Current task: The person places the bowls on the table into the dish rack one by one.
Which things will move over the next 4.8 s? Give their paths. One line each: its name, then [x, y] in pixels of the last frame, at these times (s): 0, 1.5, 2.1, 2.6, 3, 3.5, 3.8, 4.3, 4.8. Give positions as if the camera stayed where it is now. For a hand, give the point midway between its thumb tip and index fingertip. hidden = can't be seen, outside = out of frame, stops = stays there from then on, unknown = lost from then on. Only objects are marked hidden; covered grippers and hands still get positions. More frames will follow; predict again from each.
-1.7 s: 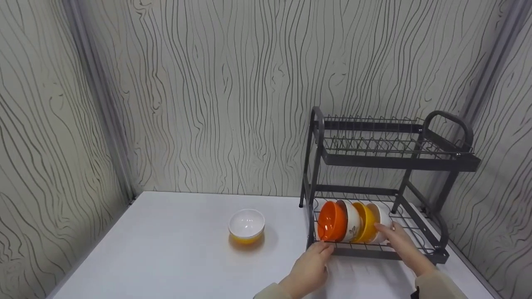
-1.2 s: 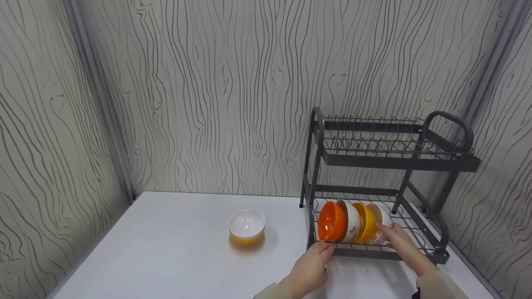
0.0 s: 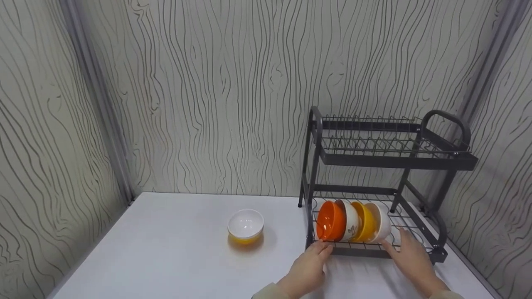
plain white bowl: [245, 224] [245, 224] [246, 222] [247, 222] [246, 218] [256, 207] [271, 203] [295, 206] [312, 212]
left hand: [332, 263] [270, 237] [261, 247] [264, 242] [262, 240] [274, 229] [289, 226] [312, 229] [330, 237]
right hand: [396, 241] [393, 248] [395, 249] [394, 248] [396, 247] [406, 230] [381, 219] [337, 220] [332, 223]

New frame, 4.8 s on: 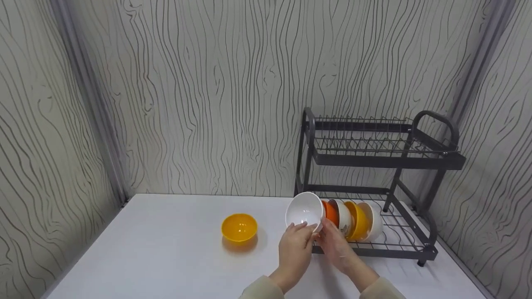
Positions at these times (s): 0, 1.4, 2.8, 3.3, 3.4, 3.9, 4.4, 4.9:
plain white bowl: [304, 212] [365, 206] [407, 214] [402, 219] [400, 220] [393, 222] [390, 221] [387, 221]
left hand: [323, 236] [329, 257] stops
right hand: [325, 223] [384, 216] [423, 222] [413, 227] [411, 228] [399, 231] [396, 229] [393, 228]

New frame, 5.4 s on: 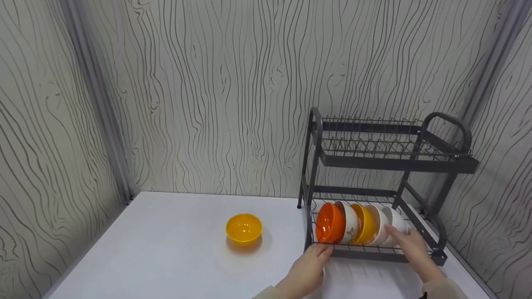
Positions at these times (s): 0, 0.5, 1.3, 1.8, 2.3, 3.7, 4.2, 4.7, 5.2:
yellow bowl: [244, 229] [244, 229] [244, 229] [244, 229] [244, 229] [244, 227] [247, 226] [251, 226] [270, 215]
left hand: [333, 264] [332, 264] [332, 264] [332, 264] [334, 264] [259, 248] unknown
right hand: [400, 233] [400, 233] [401, 232] [409, 231] [407, 241] [405, 250] [405, 249] [408, 249] [411, 236]

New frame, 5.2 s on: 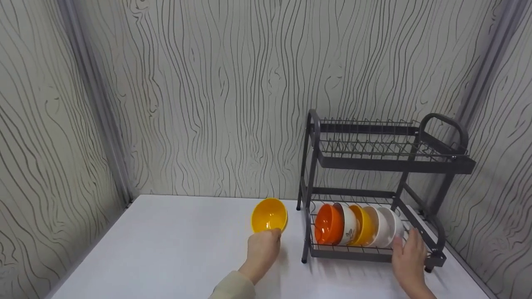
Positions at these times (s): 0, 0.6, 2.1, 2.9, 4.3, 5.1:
yellow bowl: [269, 217] [290, 214] [320, 219] [370, 204] [423, 223] [408, 227]
left hand: [285, 242] [307, 240] [334, 250] [333, 261] [329, 265] [329, 265]
right hand: [409, 237] [351, 225] [340, 227] [388, 214] [435, 232] [416, 235]

